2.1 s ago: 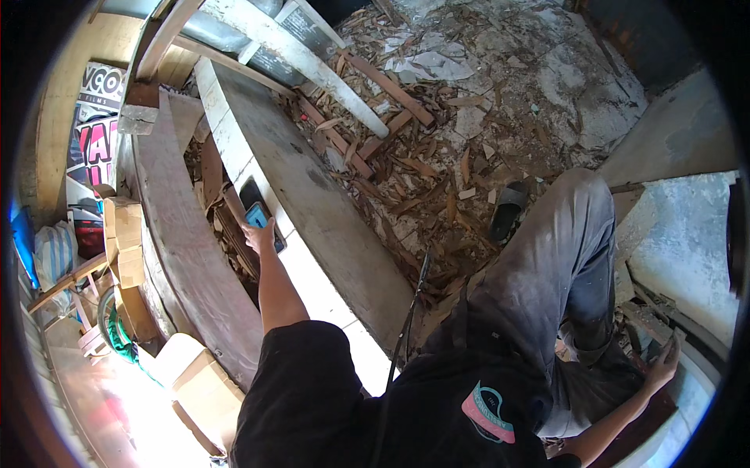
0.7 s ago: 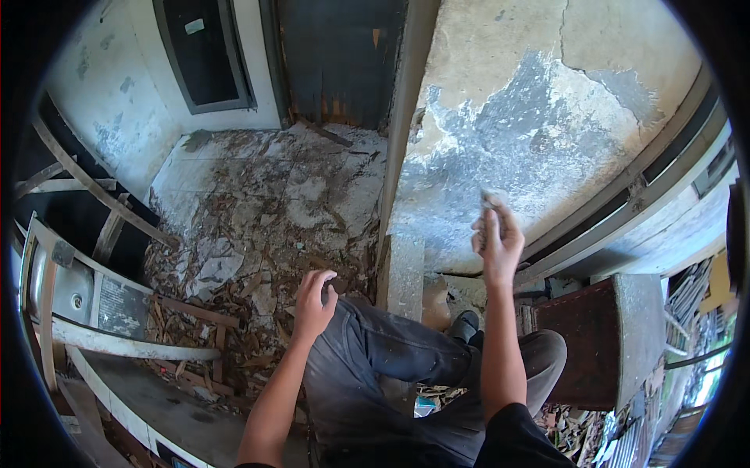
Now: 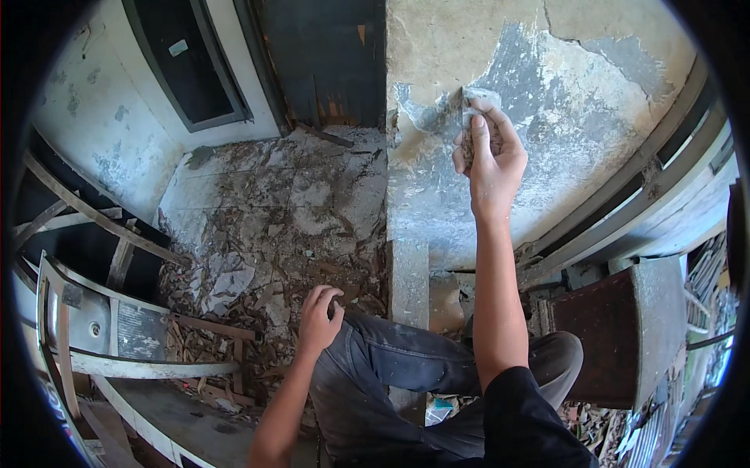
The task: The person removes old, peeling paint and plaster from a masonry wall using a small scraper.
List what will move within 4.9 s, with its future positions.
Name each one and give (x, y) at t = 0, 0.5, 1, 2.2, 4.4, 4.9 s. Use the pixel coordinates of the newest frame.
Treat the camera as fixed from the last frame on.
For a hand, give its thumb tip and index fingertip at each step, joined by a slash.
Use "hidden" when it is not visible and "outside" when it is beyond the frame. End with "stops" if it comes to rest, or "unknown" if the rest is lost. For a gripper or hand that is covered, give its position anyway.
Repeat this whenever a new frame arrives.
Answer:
flat gray scraper: (482, 115) (478, 135) (484, 121) (476, 130) (499, 201) (520, 288)
right hand: (478, 117)/(469, 105) (473, 133)/(467, 122) (479, 124)/(473, 111) (479, 122)/(474, 115) (496, 188)/(489, 178) (511, 293)/(506, 291)

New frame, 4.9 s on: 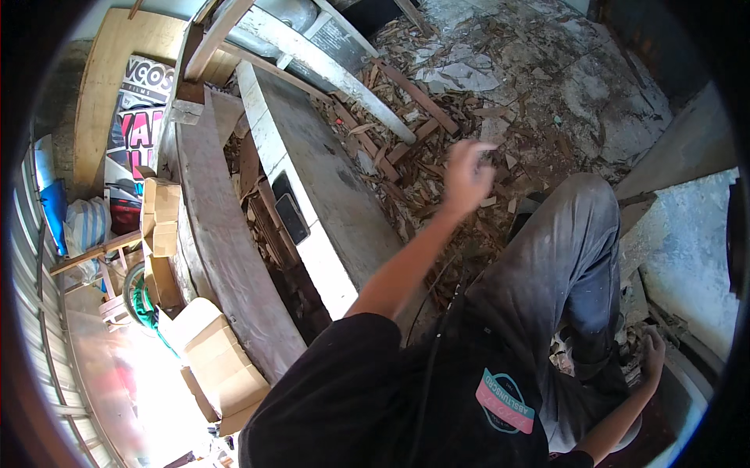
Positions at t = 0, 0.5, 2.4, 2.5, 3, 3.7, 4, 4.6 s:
flat gray scraper: (652, 343) (650, 354) (658, 376) (635, 345) hidden hidden hidden hidden
black smartphone: (292, 219) (292, 216) (316, 210) (259, 207) hidden hidden hidden hidden
left hand: (483, 167)/(490, 148) (304, 224)/(280, 232) (277, 215)/(279, 218) (248, 215)/(249, 215) (349, 147)/(344, 133) (604, 195)/(614, 186) stops
right hand: (646, 338)/(644, 331) (646, 347)/(644, 341) (643, 351)/(641, 346) (629, 333)/(628, 328) unknown

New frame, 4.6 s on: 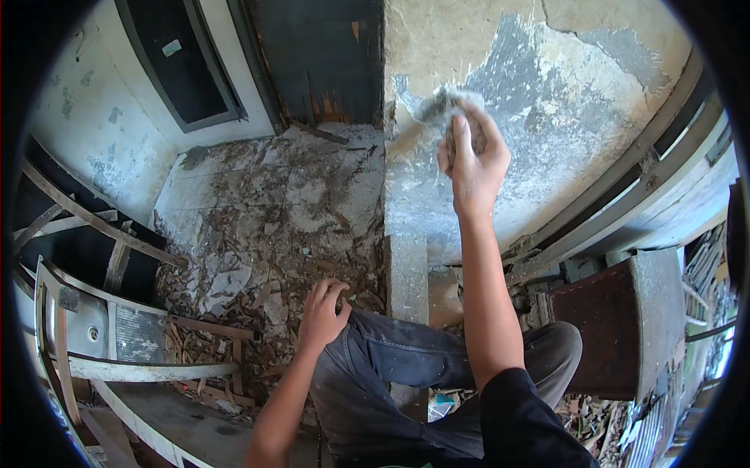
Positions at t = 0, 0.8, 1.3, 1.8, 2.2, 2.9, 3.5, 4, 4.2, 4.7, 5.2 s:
flat gray scraper: (466, 116) (461, 116) (464, 116) (455, 119) (479, 123) (490, 104) (469, 281) (452, 164) (443, 128) (437, 112) (468, 222)
right hand: (457, 119)/(454, 105) (457, 115)/(453, 103) (458, 120)/(453, 108) (450, 120)/(445, 109) (472, 120)/(465, 110) (489, 101)/(480, 88) (468, 294)/(456, 279) (448, 171)/(445, 181) (440, 137)/(437, 145) (439, 125)/(442, 134) (469, 228)/(469, 224)

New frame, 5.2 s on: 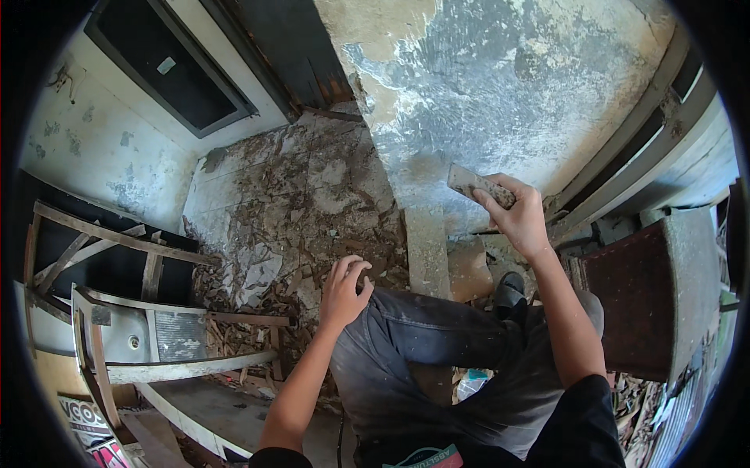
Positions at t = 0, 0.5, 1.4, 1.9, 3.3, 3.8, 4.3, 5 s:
flat gray scraper: (477, 187) (442, 194) (414, 146) (417, 146) (412, 152) (454, 152) (462, 158) (433, 83)
left hand: (365, 281)/(366, 268) (425, 239)/(416, 203) (436, 189)/(403, 134) (426, 190)/(402, 133) (393, 213)/(393, 160) (352, 268)/(354, 255) (375, 280)/(373, 272) (381, 279)/(380, 275)
right hand: (478, 194)/(479, 189) (445, 203)/(443, 193) (418, 156)/(413, 142) (418, 153)/(413, 147) (416, 161)/(406, 146) (456, 157)/(453, 145) (461, 165)/(458, 157) (436, 91)/(436, 77)

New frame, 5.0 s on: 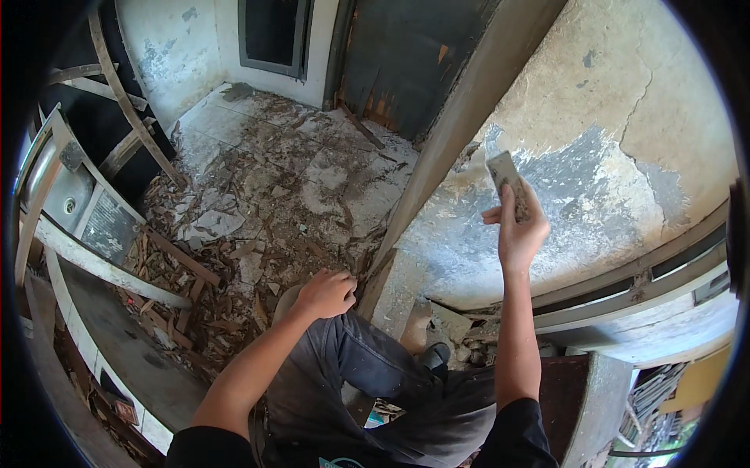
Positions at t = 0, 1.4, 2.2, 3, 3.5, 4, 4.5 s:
flat gray scraper: (509, 181) (502, 175) (529, 188) (523, 185) (514, 184) (512, 188) (484, 185)
right hand: (508, 189)/(512, 179) (505, 183)/(511, 171) (521, 188)/(525, 184) (515, 183)/(516, 179) (508, 182)/(508, 175) (508, 191)/(508, 184) (493, 190)/(493, 184)

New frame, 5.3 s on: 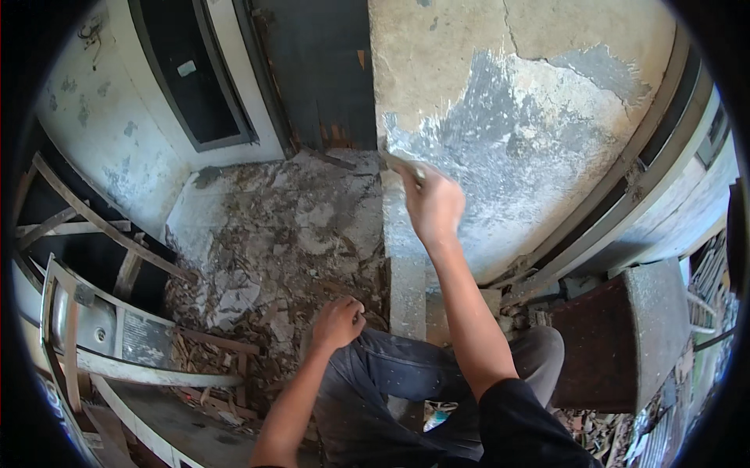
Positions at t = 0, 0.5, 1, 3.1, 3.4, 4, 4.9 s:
flat gray scraper: (403, 165) (402, 164) (422, 153) (432, 166) (450, 177) (431, 167) (424, 156)
right hand: (411, 166)/(415, 160) (414, 168)/(415, 161) (425, 157)/(431, 152) (443, 169)/(447, 160) (444, 175)/(449, 167) (438, 171)/(439, 166) (429, 159)/(430, 156)

